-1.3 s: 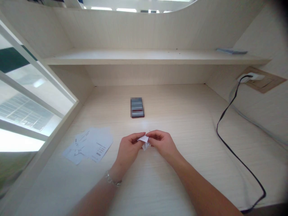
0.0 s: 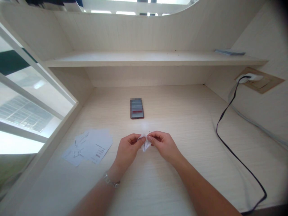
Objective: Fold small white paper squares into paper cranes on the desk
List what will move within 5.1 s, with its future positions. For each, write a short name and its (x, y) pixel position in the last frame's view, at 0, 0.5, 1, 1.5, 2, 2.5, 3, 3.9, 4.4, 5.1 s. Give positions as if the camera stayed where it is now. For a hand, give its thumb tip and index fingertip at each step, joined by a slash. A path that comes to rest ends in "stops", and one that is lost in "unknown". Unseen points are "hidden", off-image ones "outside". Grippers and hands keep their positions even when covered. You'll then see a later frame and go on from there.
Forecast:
folded white paper square: (146, 143) (147, 140) (146, 141) (148, 141) (146, 142) (146, 143) (145, 145) (148, 153) stops
left hand: (146, 139)/(147, 139) (143, 136)/(147, 136) (146, 141)/(147, 138) (145, 138)/(148, 138) (145, 139)/(146, 138) (146, 140)/(147, 139) (146, 140)/(146, 140) (150, 149)/(149, 152) stops
right hand: (148, 139)/(146, 139) (149, 136)/(149, 139) (149, 137)/(149, 138) (148, 138)/(148, 139) (148, 139)/(146, 138) (148, 140)/(145, 138) (147, 139)/(145, 141) (151, 142)/(151, 137) (153, 141)/(152, 136) (153, 142)/(153, 136)

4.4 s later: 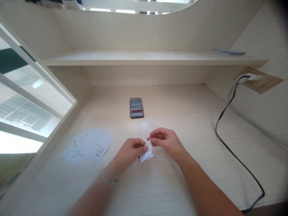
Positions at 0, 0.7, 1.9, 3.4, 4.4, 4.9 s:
folded white paper square: (147, 152) (147, 152) (147, 153) (146, 147) (145, 139) (145, 143)
left hand: (150, 148)/(149, 151) (150, 149)/(149, 153) (150, 149)/(149, 153) (148, 142)/(149, 143) (149, 146)/(147, 136) (144, 140)/(144, 137)
right hand: (152, 140)/(152, 136) (152, 141)/(152, 135) (152, 137)/(154, 134) (148, 140)/(148, 142) (146, 141)/(147, 137) (148, 140)/(146, 137)

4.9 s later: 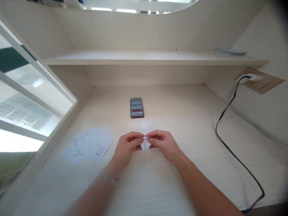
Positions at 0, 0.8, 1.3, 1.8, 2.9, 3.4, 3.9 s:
folded white paper square: (145, 143) (145, 138) (147, 141) (146, 139) (143, 136) (144, 137) (146, 137)
left hand: (144, 140)/(145, 137) (147, 141)/(144, 134) (148, 141)/(147, 143) (144, 141)/(145, 142) (144, 137)/(143, 133) (141, 136)/(143, 133) (143, 140)/(145, 131)
right hand: (148, 140)/(146, 137) (149, 138)/(150, 133) (147, 139)/(147, 139) (148, 139)/(146, 140) (148, 139)/(146, 134) (150, 139)/(146, 135) (151, 135)/(149, 130)

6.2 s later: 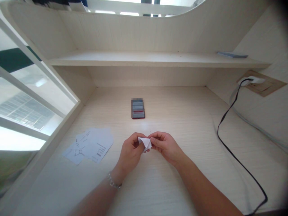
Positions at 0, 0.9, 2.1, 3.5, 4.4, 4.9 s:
left hand: (148, 142)/(147, 139) (143, 139)/(142, 136) (146, 141)/(147, 136) (151, 143)/(149, 134) (151, 143)/(150, 135) (149, 141)/(151, 135)
right hand: (151, 139)/(149, 139) (147, 141)/(143, 136) (148, 143)/(146, 138) stops

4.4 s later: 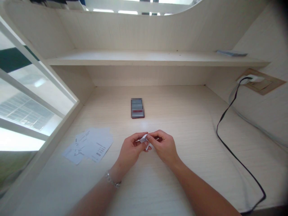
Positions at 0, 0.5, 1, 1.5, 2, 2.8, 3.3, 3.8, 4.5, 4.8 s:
folded white paper square: (145, 140) (145, 141) (145, 141) (144, 141) (144, 141) (145, 142) (143, 140) (144, 142) (143, 143) (146, 146)
left hand: (150, 142)/(150, 134) (148, 141)/(150, 134) (149, 143)/(149, 134) (150, 146)/(150, 135) (150, 145)/(150, 135) (149, 149)/(150, 134) (148, 142)/(147, 135) (146, 141)/(148, 135) (146, 137)/(147, 142) (149, 141)/(151, 148)

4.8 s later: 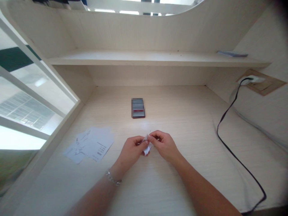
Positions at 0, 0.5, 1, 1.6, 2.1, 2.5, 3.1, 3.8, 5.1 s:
folded white paper square: (147, 146) (145, 142) (145, 142) (148, 138) (149, 140) (147, 140) (146, 141) (149, 148) (147, 142)
left hand: (150, 141)/(152, 147) (147, 138)/(148, 141) (148, 139)/(147, 138) (142, 136)/(147, 133) (148, 139)/(149, 138) (146, 137)/(147, 138) (147, 138)/(147, 139) (152, 143)/(152, 146) (149, 140)/(149, 142)

